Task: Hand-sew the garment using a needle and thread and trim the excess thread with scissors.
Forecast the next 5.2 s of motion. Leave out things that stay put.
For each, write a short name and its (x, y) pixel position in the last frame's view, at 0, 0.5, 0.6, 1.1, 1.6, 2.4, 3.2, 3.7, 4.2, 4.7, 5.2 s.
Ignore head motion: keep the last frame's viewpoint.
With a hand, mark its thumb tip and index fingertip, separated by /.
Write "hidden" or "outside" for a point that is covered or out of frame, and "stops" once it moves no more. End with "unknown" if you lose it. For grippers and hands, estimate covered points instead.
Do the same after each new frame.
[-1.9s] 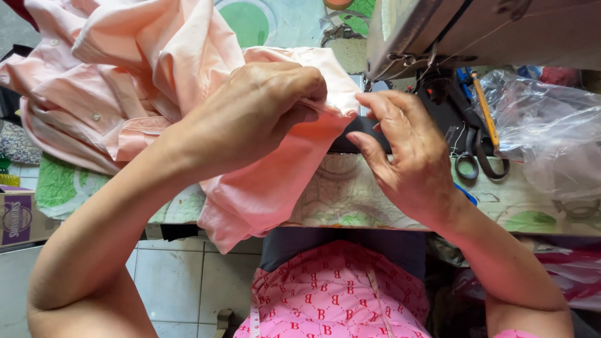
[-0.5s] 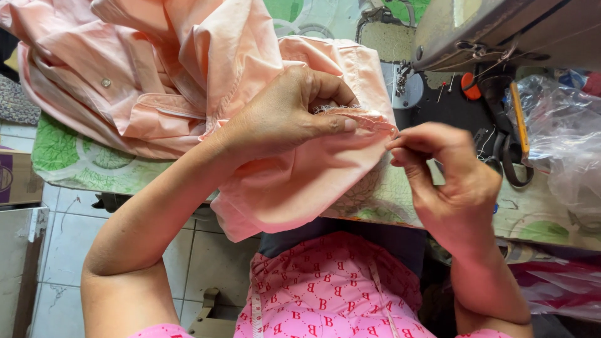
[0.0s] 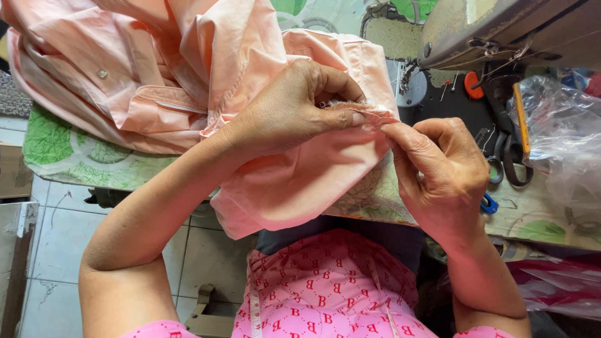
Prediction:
peach button-up shirt: (221, 94) (220, 96) (220, 96) (221, 96) (220, 97) (221, 102) stops
needle with peach thread: (380, 126) (378, 125) (377, 125) (377, 129) (374, 129) (381, 140) (455, 171) (433, 153) (413, 137) (396, 122) (416, 118)
left hand: (375, 119)/(364, 124) (370, 124)/(365, 125) (362, 124)/(363, 123) (366, 126)/(361, 130) (370, 124)/(368, 132) (381, 136)/(371, 140) (365, 110)/(360, 124) (359, 116)/(354, 124) (368, 122)/(367, 127) (344, 137)/(356, 122) (307, 124)/(290, 113)
right hand: (395, 136)/(390, 124) (392, 136)/(386, 122) (394, 138)/(386, 123) (388, 132)/(383, 122) (382, 132)/(378, 123) (378, 144)/(401, 125) (536, 205)/(533, 189) unknown

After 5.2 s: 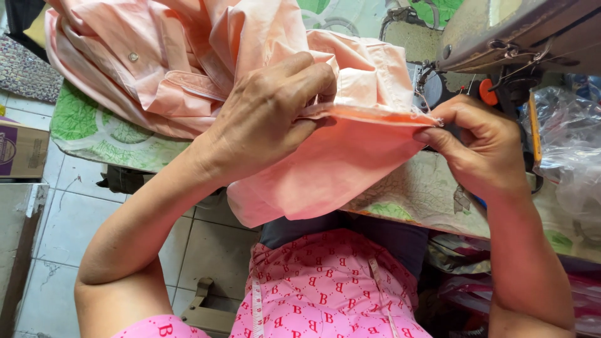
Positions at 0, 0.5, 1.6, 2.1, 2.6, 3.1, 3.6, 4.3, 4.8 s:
peach button-up shirt: (244, 91) (246, 90) (261, 81) (254, 83) (256, 82) (261, 80) stops
needle with peach thread: (432, 117) (420, 117) (437, 117) (414, 131) (416, 132) (417, 127) stops
left hand: (328, 114)/(314, 102) (333, 116)/(334, 93) (364, 131)/(372, 134) (368, 124)/(370, 128) (384, 124)/(377, 127) (389, 118)/(388, 119) (385, 117)/(391, 109) (392, 119)/(386, 116) (380, 113)/(385, 105)
right hand: (418, 128)/(422, 128) (408, 133)/(412, 133) (421, 143)/(419, 136) (398, 142)/(406, 144) (399, 143)/(411, 142) (402, 138)/(408, 135) (399, 137)/(406, 133) (402, 132)/(405, 128) (404, 133)/(408, 130)

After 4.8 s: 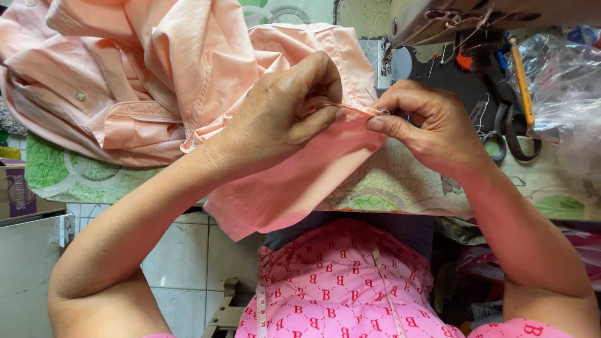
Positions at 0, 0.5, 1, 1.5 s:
needle with peach thread: (381, 111) (378, 110) (396, 131) (393, 141)
left hand: (329, 111)/(329, 103) (331, 110)/(338, 111) (341, 118)/(345, 123) (342, 119)/(345, 122)
right hand: (369, 122)/(372, 119) (368, 121)/(369, 118) (386, 109)/(375, 102) (399, 138)/(398, 137)

